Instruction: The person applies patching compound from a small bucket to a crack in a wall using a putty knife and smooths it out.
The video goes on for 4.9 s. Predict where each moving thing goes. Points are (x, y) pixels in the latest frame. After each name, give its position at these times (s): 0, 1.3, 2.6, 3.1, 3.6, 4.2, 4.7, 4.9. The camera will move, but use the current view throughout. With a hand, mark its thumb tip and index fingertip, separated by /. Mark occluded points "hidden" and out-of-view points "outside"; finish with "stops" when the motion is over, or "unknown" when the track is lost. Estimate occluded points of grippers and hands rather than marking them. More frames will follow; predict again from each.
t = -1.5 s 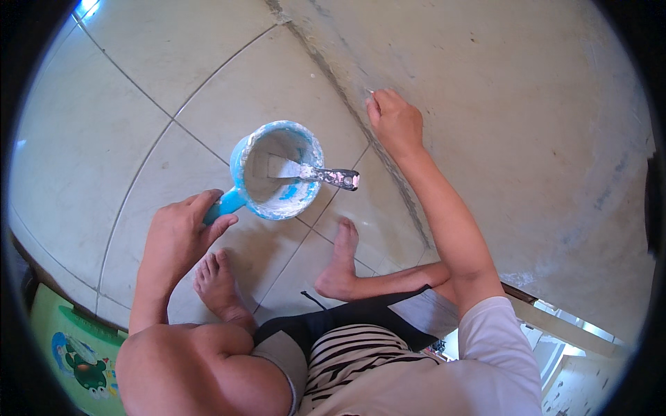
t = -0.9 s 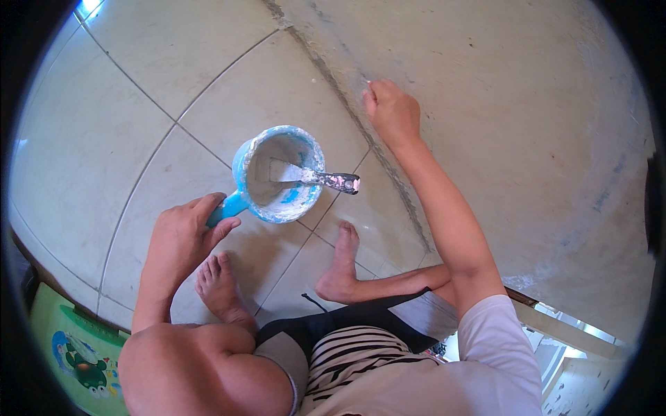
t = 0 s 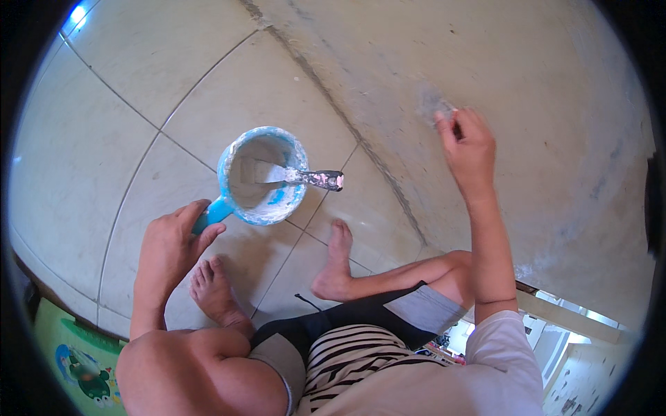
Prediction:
blue plastic dipper bucket: (262, 176) (262, 175) (91, 27) hidden hidden hidden hidden hidden
wide metal scraper with orange grip: (439, 109) (427, 133) outside outside outside outside outside outside
left hand: (220, 230)/(207, 208) (216, 229)/(206, 205) (51, 124)/(47, 157) unknown
right hand: (439, 117)/(446, 124) (425, 143)/(432, 146) outside/(443, 4) outside outside outside outside outside

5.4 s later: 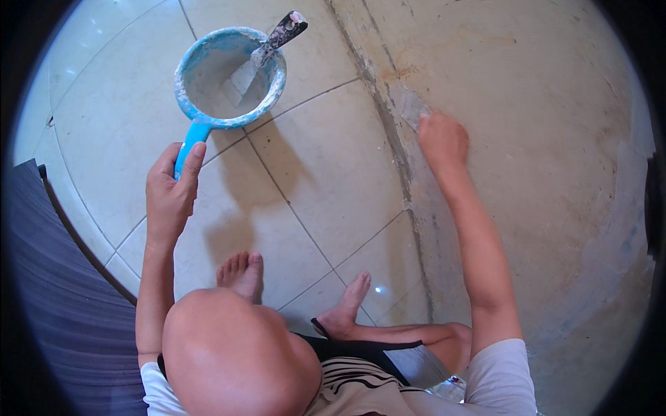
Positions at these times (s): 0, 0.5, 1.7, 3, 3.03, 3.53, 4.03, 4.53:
blue plastic dipper bucket: (230, 79) (241, 86) (240, 85) (247, 79) (247, 79) (235, 81) (239, 83) (248, 89)
black-handled putty knife: (263, 54) (263, 54) (263, 54) (263, 54) (263, 54) (267, 68) (264, 73) (279, 53)
wide metal scraper with orange grip: (413, 110) (401, 127) (393, 92) (150, 133) (146, 133) (148, 133) (146, 125) (151, 114)
left hand: (200, 142)/(200, 161) (209, 153)/(204, 167) (211, 149)/(206, 165) (139, 158)/(173, 142) (136, 157)/(171, 140) (155, 140)/(187, 144) (157, 137)/(187, 164) (160, 128)/(180, 158)
right hand: (422, 119)/(430, 129) (409, 144)/(413, 152) (408, 92)/(412, 92) (173, 154)/(194, 165) (183, 148)/(207, 155) (258, 74)/(278, 71) (263, 88)/(268, 73) (280, 69)/(276, 51)

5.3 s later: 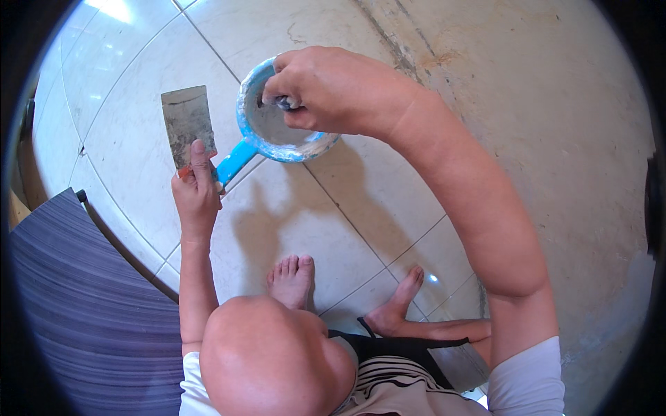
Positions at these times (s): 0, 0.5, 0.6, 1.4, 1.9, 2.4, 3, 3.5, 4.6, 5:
blue plastic dipper bucket: (283, 123) (285, 125) (280, 126) (283, 105) (281, 101) (279, 100) (280, 99) (281, 100) stops
black-handled putty knife: (281, 102) (273, 96) (274, 98) (383, 157) (435, 128) (445, 122) (434, 115) (459, 148) (441, 119) (450, 93)
left hand: (198, 143)/(217, 158) (196, 142)/(215, 158) (196, 143)/(215, 159) (196, 157)/(210, 177) (195, 150)/(211, 170) (197, 148)/(212, 166) (196, 146)/(213, 167) (195, 146)/(213, 174) (188, 147)/(214, 183) (194, 147)/(220, 161)
right hand: (298, 111)/(283, 98) (290, 108)/(277, 94) (293, 109)/(282, 95) (439, 179)/(423, 170) (444, 151)/(440, 154) (454, 141)/(447, 146) (444, 134)/(437, 141) (467, 168)/(460, 169) (452, 142)/(460, 136) (456, 116)/(465, 109)

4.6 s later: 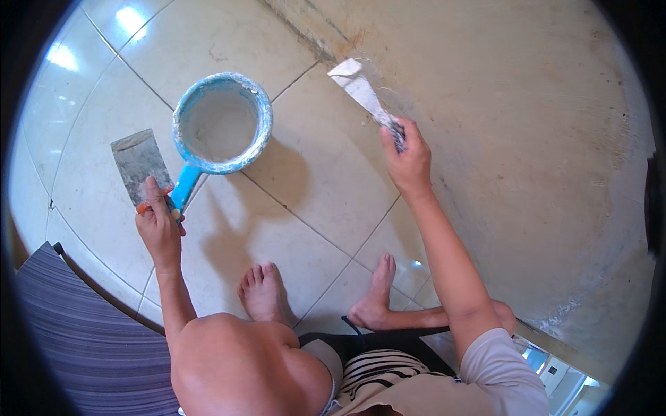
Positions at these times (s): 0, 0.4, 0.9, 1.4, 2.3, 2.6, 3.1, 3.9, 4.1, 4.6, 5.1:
black-handled putty knife: (377, 110) (382, 84) (370, 81) (347, 72) (369, 64) (371, 97) (382, 109) (400, 116) (415, 147) (393, 136) (401, 131)
left hand: (147, 182)/(174, 212) (152, 181)/(177, 190) (153, 181)/(177, 191) (154, 181)/(178, 193) (154, 184)/(177, 194) (154, 184)/(177, 195) (153, 182)/(179, 194) (154, 185)/(174, 196) (152, 185)/(172, 197) (152, 178)/(176, 189) (153, 179)/(177, 190)
right hand: (387, 130)/(396, 122) (388, 104)/(397, 96) (379, 101)/(387, 93) (358, 91)/(362, 95) (382, 78)/(372, 91) (384, 109)/(376, 121) (394, 119)/(386, 129) (414, 132)/(407, 141) (426, 156)/(419, 166) (398, 153)/(409, 146) (407, 149)/(417, 145)

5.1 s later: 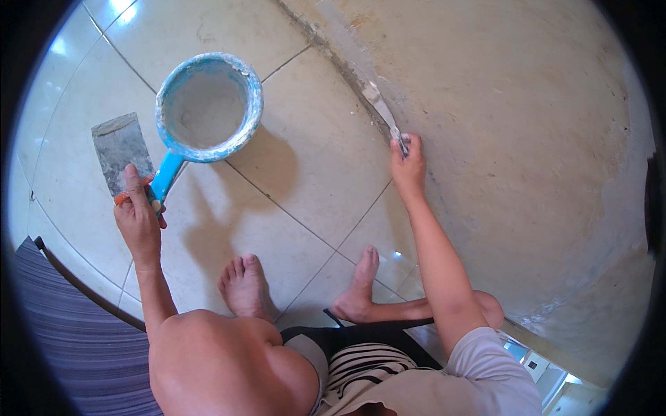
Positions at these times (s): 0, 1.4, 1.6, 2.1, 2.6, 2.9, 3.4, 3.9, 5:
black-handled putty knife: (391, 124) (430, 163) (430, 167) (445, 151) (433, 147) (459, 182) (447, 179) (413, 161) (412, 141)
right hand: (396, 142)/(406, 138) (430, 180)/(439, 177) (431, 187)/(434, 185) (454, 169)/(443, 174) (443, 166)/(436, 171) (465, 196)/(457, 199) (453, 191)/(444, 198) (421, 171)/(423, 176) (422, 152)/(427, 161)

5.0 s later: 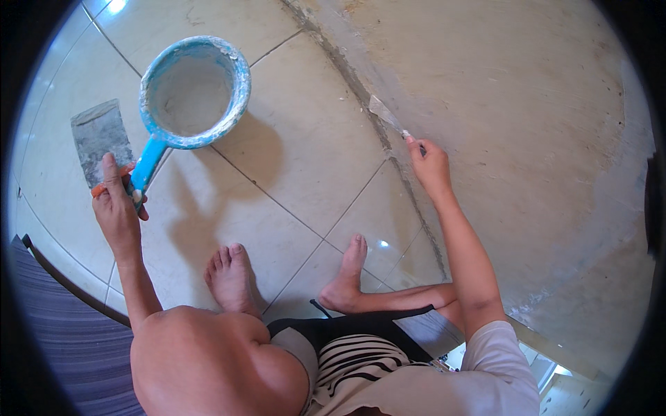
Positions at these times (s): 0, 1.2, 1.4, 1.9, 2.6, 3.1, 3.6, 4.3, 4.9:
black-handled putty knife: (400, 129) (405, 134) (416, 158) (408, 128) (387, 126) (393, 146) (413, 159) (322, 48) (343, 57)
wide metal scraper with orange grip: (102, 145) (105, 143) (104, 148) (103, 147) (105, 145) (101, 148) (101, 146) (111, 155) (85, 165)
left hand: (109, 158)/(134, 169) (109, 159)/(136, 170) (108, 161)/(135, 174) (110, 160)/(135, 173) (111, 159)/(138, 172) (105, 163)/(135, 175) (107, 160)/(137, 187) (115, 165)/(146, 175) (89, 176)/(117, 177)
right hand: (410, 141)/(415, 150) (414, 153)/(420, 148) (423, 173)/(429, 168) (420, 143)/(427, 138) (400, 138)/(394, 149) (404, 157)/(400, 168) (425, 172)/(419, 181) (326, 64)/(324, 73) (341, 67)/(345, 75)

